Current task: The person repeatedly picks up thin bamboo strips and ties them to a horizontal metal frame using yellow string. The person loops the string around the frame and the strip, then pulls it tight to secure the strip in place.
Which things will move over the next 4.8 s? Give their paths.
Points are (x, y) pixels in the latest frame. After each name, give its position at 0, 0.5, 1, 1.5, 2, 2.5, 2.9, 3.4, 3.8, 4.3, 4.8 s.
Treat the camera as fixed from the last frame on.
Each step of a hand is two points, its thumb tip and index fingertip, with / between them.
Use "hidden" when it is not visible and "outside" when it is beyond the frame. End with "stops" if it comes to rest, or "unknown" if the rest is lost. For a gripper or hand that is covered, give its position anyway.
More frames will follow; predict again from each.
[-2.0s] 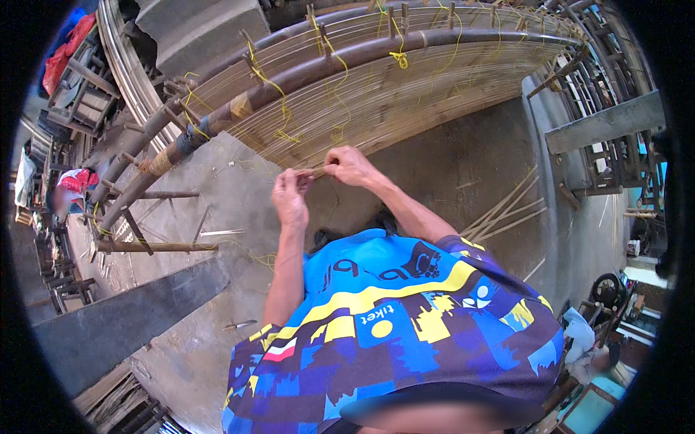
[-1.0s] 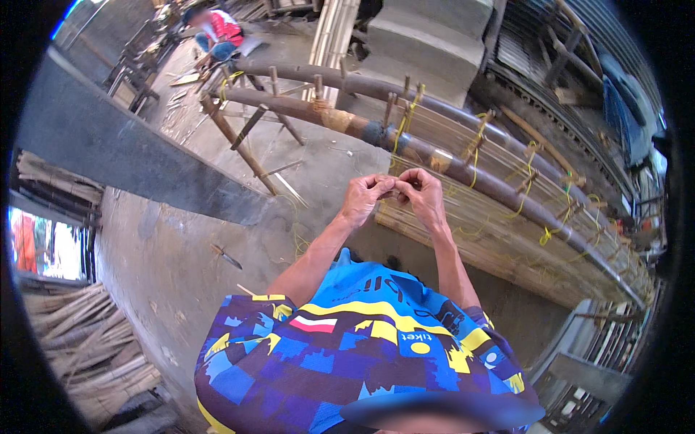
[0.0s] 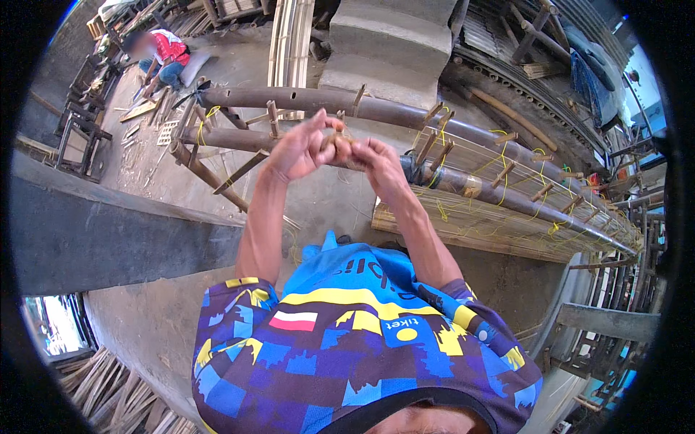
long thin bamboo strip: hidden hidden (469, 342) (469, 342) (469, 342) (469, 338) (529, 354) (606, 247) (615, 191) (609, 175) (603, 135)
left hand: (318, 113)/(340, 126) (299, 114)/(320, 121) (345, 169)/(356, 159) (551, 189)/(553, 167) (524, 120)/(519, 102) (529, 129)/(534, 108) (533, 142)/(545, 126) (524, 277)/(535, 248) (503, 223)/(497, 194) (540, 140)/(535, 129) (517, 23)/(500, 12)
right hand: (352, 148)/(345, 150) (335, 148)/(343, 151) (344, 180)/(349, 178) (457, 322)/(454, 320) (435, 345)/(433, 345) (438, 346)/(438, 347) (521, 353)/(518, 353) (620, 254)/(619, 254) (627, 184)/(626, 186) (593, 170)/(591, 168) (584, 154)/(580, 153)

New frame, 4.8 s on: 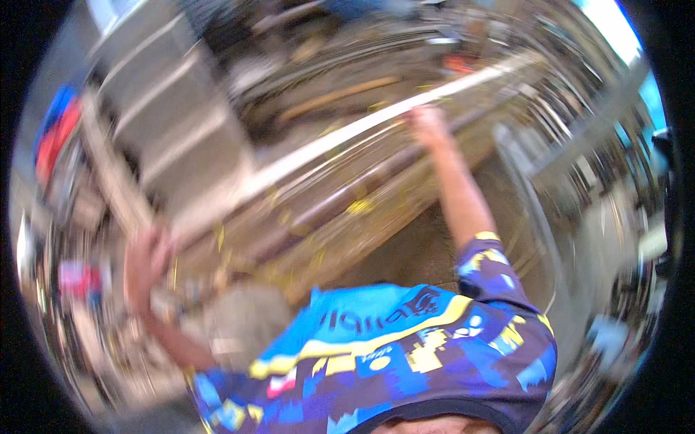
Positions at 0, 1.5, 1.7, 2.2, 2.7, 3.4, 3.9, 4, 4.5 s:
long thin bamboo strip: (364, 125) hidden hidden hidden (395, 123) stops
yellow string: hidden (231, 180) (234, 182) (235, 201) (273, 197) stops
yellow string: (311, 209) (311, 209) (311, 209) (311, 209) (311, 209) (376, 173) (310, 102) (316, 99) (351, 146)
left hand: (172, 243)/(167, 238) (298, 198)/(297, 195) (287, 197)/(285, 194) (295, 206)/(291, 202) (276, 138)/(282, 150) (355, 160)/(346, 158) (345, 142)/(340, 155) (341, 144)/(336, 155) (328, 95)/(333, 108)
right hand: (407, 114)/(403, 117) (144, 80)/(159, 94) (207, 116)/(220, 115) (233, 164)/(235, 170) (280, 257)/(282, 252) (393, 198)/(399, 193) (284, 74)/(293, 71) (307, 116)/(316, 113) (379, 228)/(378, 223)

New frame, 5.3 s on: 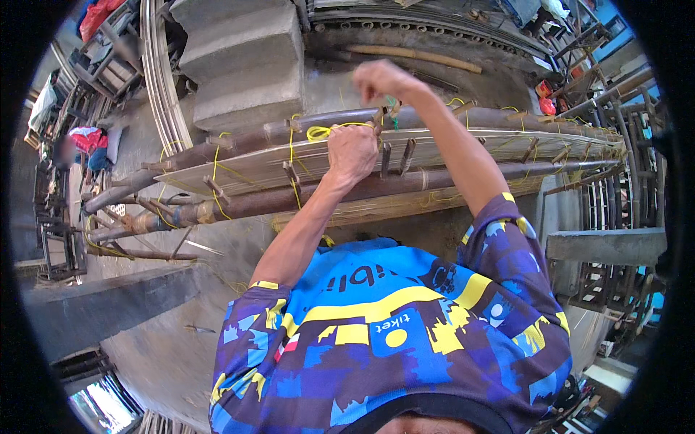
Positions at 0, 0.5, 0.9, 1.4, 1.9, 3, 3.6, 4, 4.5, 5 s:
yellow string with bundled end: (324, 132) (379, 103) (349, 106) stops
yellow string: (161, 201) (161, 201) (161, 201) (168, 190) (110, 159) (148, 181) (139, 198) stops
left hand: (378, 130)/(368, 138) (383, 97)/(376, 98) (199, 103)/(199, 101) (176, 175)/(180, 167) (180, 160)/(188, 164) (187, 118)/(188, 130) (146, 143)/(154, 135) (164, 248)/(170, 230) (255, 217)/(262, 207) (327, 97)/(325, 93)
right hand: (364, 68)/(366, 75) (356, 211)/(359, 209) (384, 246)/(381, 223) (175, 208)/(186, 212) (85, 89)/(92, 87) (169, 234)/(169, 230) (182, 166)/(181, 162) (188, 147)/(203, 150) (305, 189)/(312, 193) (332, 145)/(348, 145)

